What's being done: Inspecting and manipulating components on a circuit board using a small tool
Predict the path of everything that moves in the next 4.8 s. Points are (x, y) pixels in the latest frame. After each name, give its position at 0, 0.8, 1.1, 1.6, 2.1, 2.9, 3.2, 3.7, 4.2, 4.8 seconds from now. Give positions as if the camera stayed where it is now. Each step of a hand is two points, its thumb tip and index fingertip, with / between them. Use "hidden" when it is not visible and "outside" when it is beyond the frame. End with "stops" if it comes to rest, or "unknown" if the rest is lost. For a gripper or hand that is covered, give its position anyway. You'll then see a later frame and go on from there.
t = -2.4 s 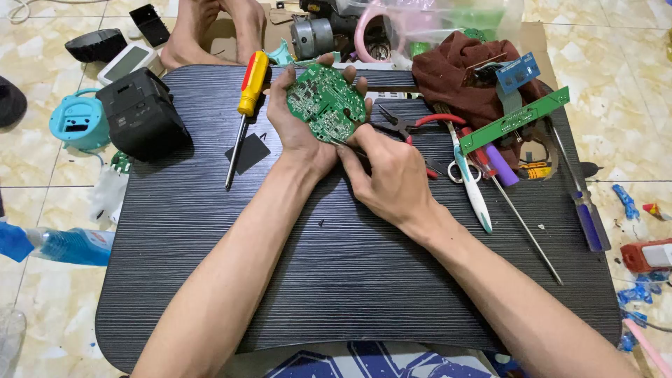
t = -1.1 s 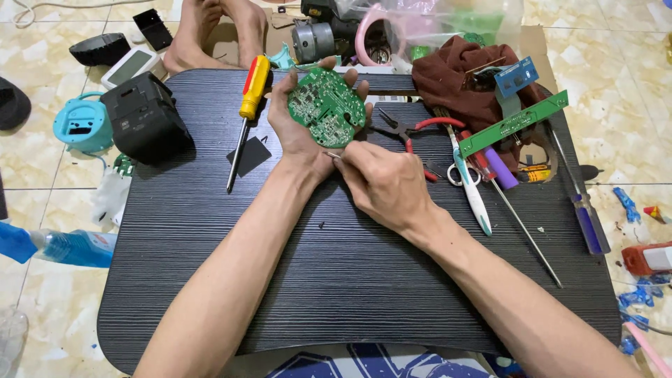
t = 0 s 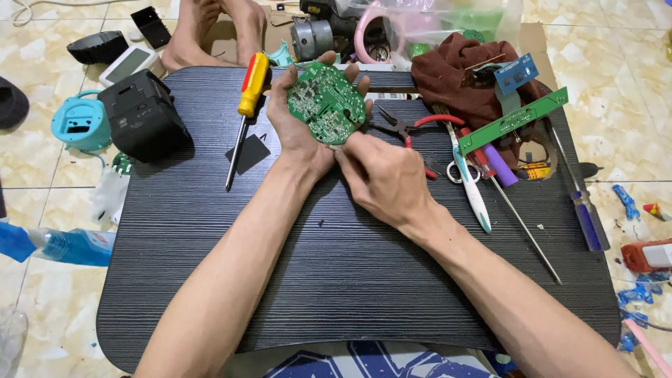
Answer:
metal tweezers: (349, 154) (366, 143) (370, 149) (372, 152) (372, 153) (361, 161) (363, 160) (365, 154) (363, 160) (364, 159)
left hand: (292, 72)/(330, 54) (288, 71)/(343, 49) (286, 70)/(343, 52) (288, 67)/(346, 51) (284, 69)/(339, 44) (281, 76)/(331, 46) (285, 76)/(335, 47) (289, 69)/(343, 51) (281, 78)/(330, 47) (281, 77)/(331, 45)
right hand: (344, 154)/(348, 155) (356, 145)/(362, 145) (361, 139)/(361, 145) (359, 145)/(362, 147) (361, 138)/(367, 147) (356, 136)/(354, 149) (355, 139)/(359, 150) (355, 145)/(362, 153) (356, 138)/(357, 151) (358, 134)/(356, 150)

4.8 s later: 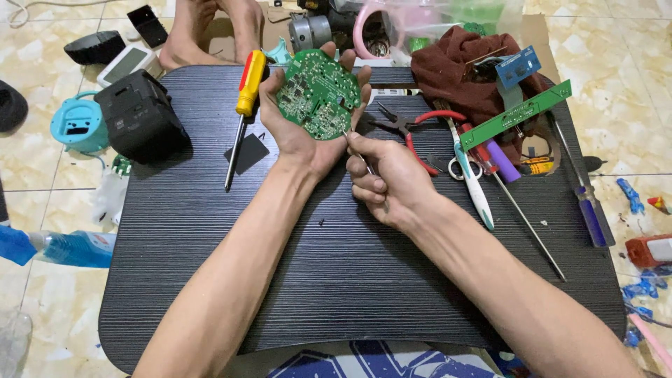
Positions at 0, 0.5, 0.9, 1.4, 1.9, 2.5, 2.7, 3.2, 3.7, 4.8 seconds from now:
metal tweezers: (362, 159) (362, 158) (364, 146) (362, 160) (361, 147) (365, 135) (362, 138) (363, 143) (364, 152) (362, 141)
right hand: (356, 133)/(354, 149) (355, 136)/(356, 152) (351, 145)/(362, 153) (355, 130)/(353, 146) (347, 145)/(359, 152) (358, 141)/(357, 131) (354, 141)/(349, 138) (354, 144)/(356, 150) (360, 131)/(353, 149) (352, 140)/(355, 138)

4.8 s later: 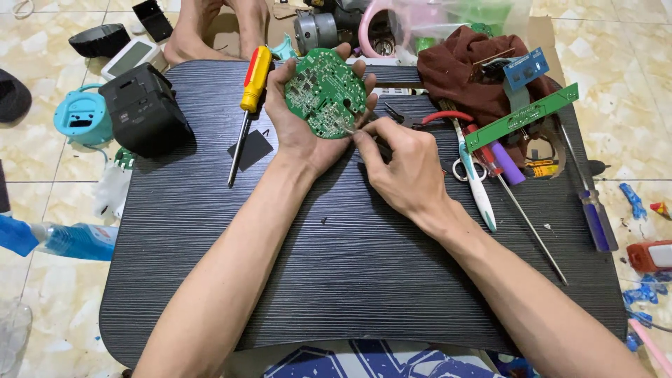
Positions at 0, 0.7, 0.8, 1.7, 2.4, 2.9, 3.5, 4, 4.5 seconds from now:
round green circuit board: (326, 92) (327, 90) (328, 89) (328, 86) (330, 94) (331, 92) (344, 93) (342, 102) (344, 102)
metal tweezers: (369, 140) (370, 139) (370, 138) (377, 156) (377, 158) (372, 131) (368, 135) (368, 140) (365, 143)
left hand: (289, 64)/(344, 44) (295, 67)/(341, 38) (296, 66)/(344, 36) (291, 64)/(342, 32) (299, 64)/(352, 46) (296, 56)/(355, 46) (307, 54)/(349, 33) (315, 56)/(366, 56) (319, 56)/(367, 59)
right hand: (358, 138)/(362, 137) (363, 133)/(372, 155) (365, 133)/(369, 157) (372, 135)/(374, 152) (361, 146)/(369, 158) (361, 135)/(361, 121) (368, 139)/(367, 128) (362, 144)/(362, 132) (357, 144)/(358, 135)

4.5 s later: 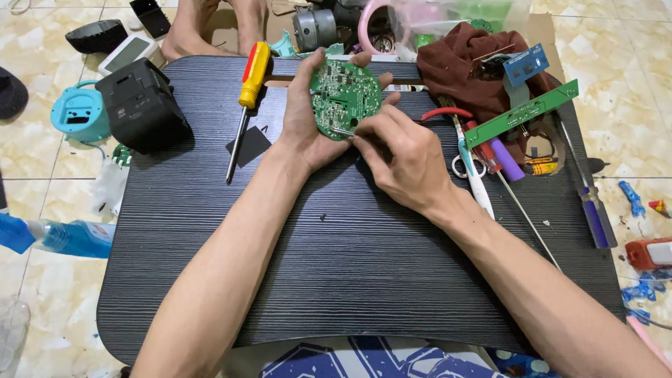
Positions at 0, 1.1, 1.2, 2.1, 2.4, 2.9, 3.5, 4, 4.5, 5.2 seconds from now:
round green circuit board: (344, 99) (346, 101) (346, 99) (347, 103) (349, 102) (352, 110) (337, 99) stops
left hand: (320, 52)/(367, 55) (322, 54)/(368, 61) (320, 52)/(367, 58) (322, 56)/(370, 59) (325, 53)/(374, 63) (342, 63)/(388, 78) (305, 56)/(345, 48) (290, 57)/(333, 45) (305, 52)/(354, 42) (305, 54)/(352, 47)
right hand: (357, 141)/(359, 132) (360, 147)/(360, 138) (361, 145)/(361, 133) (364, 144)/(368, 134) (365, 144)/(368, 135) (360, 148)/(362, 135) (360, 147)/(369, 143) (364, 139)/(369, 132) (356, 141)/(360, 135) (356, 141)/(359, 139)

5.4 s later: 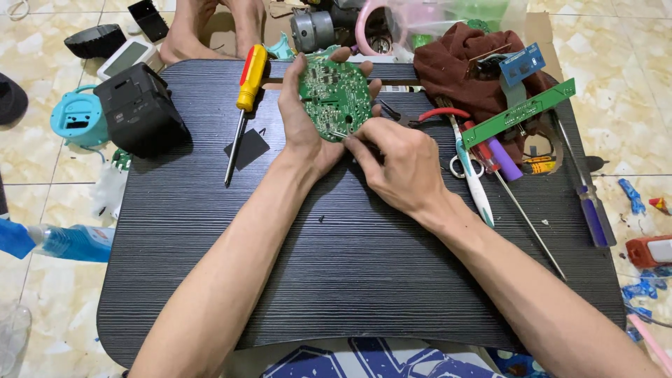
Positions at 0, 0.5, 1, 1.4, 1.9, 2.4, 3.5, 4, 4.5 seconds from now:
round green circuit board: (335, 98) (333, 99) (335, 98) (337, 99) (336, 102) (329, 95) (320, 86) stops
left hand: (299, 58)/(345, 49) (296, 60)/(339, 53) (300, 59)/(345, 51) (301, 61)/(349, 53) (301, 61)/(346, 51) (287, 62)/(331, 44) (279, 66)/(323, 34) (280, 64)/(328, 36) (284, 62)/(331, 35)

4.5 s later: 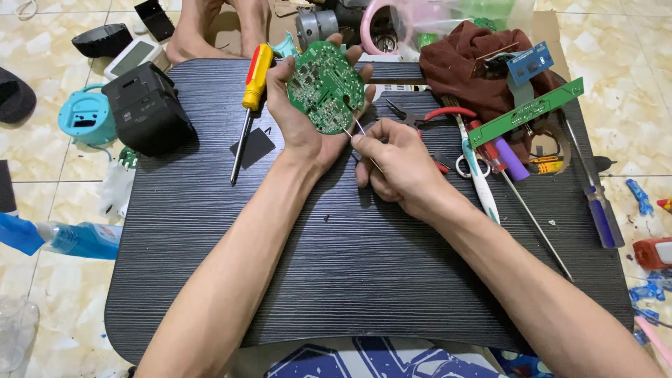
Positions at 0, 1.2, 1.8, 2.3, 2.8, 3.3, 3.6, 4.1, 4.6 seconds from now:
left hand: (287, 63)/(335, 35) (285, 65)/(333, 40) (282, 61)/(330, 37) (283, 64)/(330, 38) (290, 60)/(344, 42) (281, 68)/(326, 36) (286, 66)/(336, 41) (292, 62)/(344, 45) (277, 70)/(321, 40)

